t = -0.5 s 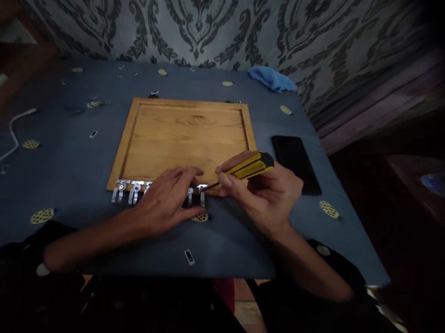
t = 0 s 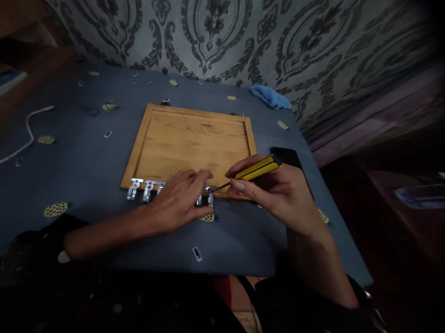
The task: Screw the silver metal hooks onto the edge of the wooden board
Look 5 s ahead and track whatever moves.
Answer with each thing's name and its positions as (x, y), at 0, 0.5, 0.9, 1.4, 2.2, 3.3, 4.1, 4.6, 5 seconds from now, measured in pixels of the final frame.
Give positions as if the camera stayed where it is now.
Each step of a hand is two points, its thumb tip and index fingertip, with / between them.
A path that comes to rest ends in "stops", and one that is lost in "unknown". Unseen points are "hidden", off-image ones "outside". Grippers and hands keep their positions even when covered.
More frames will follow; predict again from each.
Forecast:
yellow and black screwdriver: (248, 173) (242, 169) (237, 168) (243, 166) (244, 166) stops
left hand: (209, 207)/(211, 181) (209, 208)/(210, 183) (210, 207)/(210, 186) (210, 208)/(211, 187) (210, 207)/(210, 187) (200, 217)/(208, 195) (205, 212)/(213, 203) (206, 212)/(216, 195) (208, 205)/(218, 183)
right hand: (228, 183)/(230, 179) (221, 180)/(226, 180) (232, 177)/(229, 160) (236, 168)/(238, 161) (235, 167)/(237, 162) (229, 167)/(236, 164) (231, 167)/(237, 166) (230, 166)/(238, 168) (228, 168)/(239, 170)

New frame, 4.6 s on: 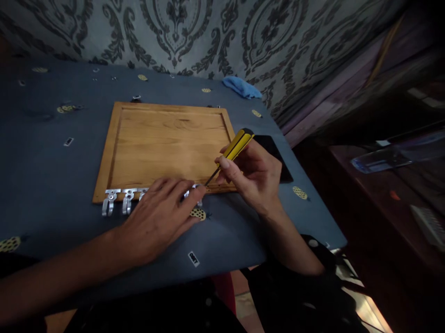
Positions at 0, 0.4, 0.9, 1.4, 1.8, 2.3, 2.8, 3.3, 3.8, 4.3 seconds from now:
left hand: (197, 212)/(204, 193) (198, 204)/(204, 179) (231, 163)/(226, 135) (248, 155)/(249, 155) (245, 155)/(248, 149) (245, 154)/(246, 149) (247, 157)/(245, 151) (247, 144)/(247, 138) (240, 153)/(240, 146) (237, 156)/(238, 149)
right hand: (214, 160)/(223, 161) (213, 162)/(224, 163) (214, 165)/(223, 169) (220, 168)/(226, 173) (213, 215)/(207, 201) (208, 217)/(201, 194) (206, 217)/(197, 197) stops

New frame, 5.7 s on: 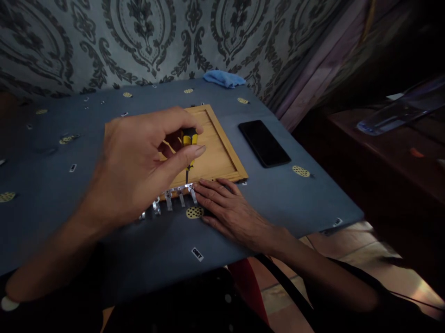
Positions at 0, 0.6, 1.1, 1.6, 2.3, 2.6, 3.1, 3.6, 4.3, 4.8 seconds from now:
yellow and black screwdriver: (189, 148) (197, 154) (197, 155) (197, 156) (196, 156) (193, 161) (191, 170) (188, 178) (183, 175) (186, 172)
left hand: (202, 145)/(206, 136) (207, 151)/(212, 145) (207, 152)/(213, 146) (206, 156)/(216, 147) (204, 156)/(209, 148) (200, 162)/(207, 153) (198, 163)/(208, 145) (209, 164)/(205, 151) (191, 163)/(194, 154) (196, 164)/(203, 152)

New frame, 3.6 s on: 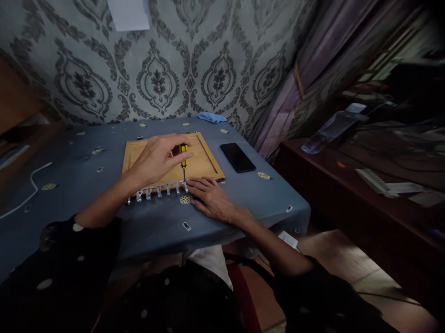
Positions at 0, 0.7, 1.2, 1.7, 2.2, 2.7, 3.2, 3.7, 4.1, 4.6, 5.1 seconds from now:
yellow and black screwdriver: (184, 160) (181, 160) (183, 159) (183, 156) (187, 154) (186, 152) (186, 152) (183, 151) (183, 151) (184, 151) (185, 148)

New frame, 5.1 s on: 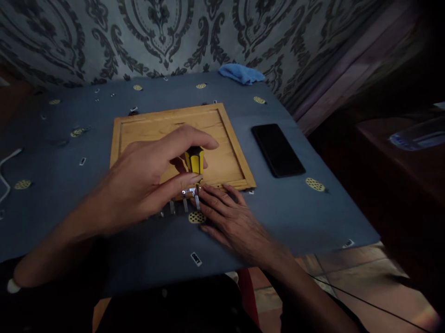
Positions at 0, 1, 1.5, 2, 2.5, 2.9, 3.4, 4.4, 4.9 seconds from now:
yellow and black screwdriver: (195, 166) (196, 165) (197, 165) (195, 165) (195, 166) (195, 168) (196, 168) (192, 175) (197, 177)
left hand: (197, 173)/(215, 147) (202, 171)/(215, 149) (203, 169)/(221, 151) (203, 168)/(220, 148) (202, 169)/(220, 153) (199, 168)/(220, 151) (199, 169)/(221, 152) (197, 177)/(218, 151) (200, 181)/(216, 158)

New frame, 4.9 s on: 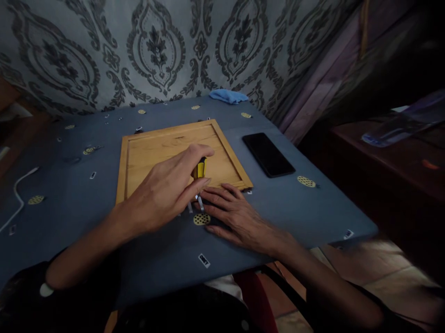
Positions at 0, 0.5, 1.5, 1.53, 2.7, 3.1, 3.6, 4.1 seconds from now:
yellow and black screwdriver: (200, 173) (198, 172) (199, 171) (200, 171) (196, 170) (184, 159) (192, 167) (193, 169)
left hand: (202, 177)/(213, 156) (202, 174)/(215, 153) (202, 173)/(213, 152) (203, 174)/(214, 152) (197, 173)/(211, 154) (191, 163)/(197, 138) (194, 169)/(207, 148) (195, 169)/(208, 152)

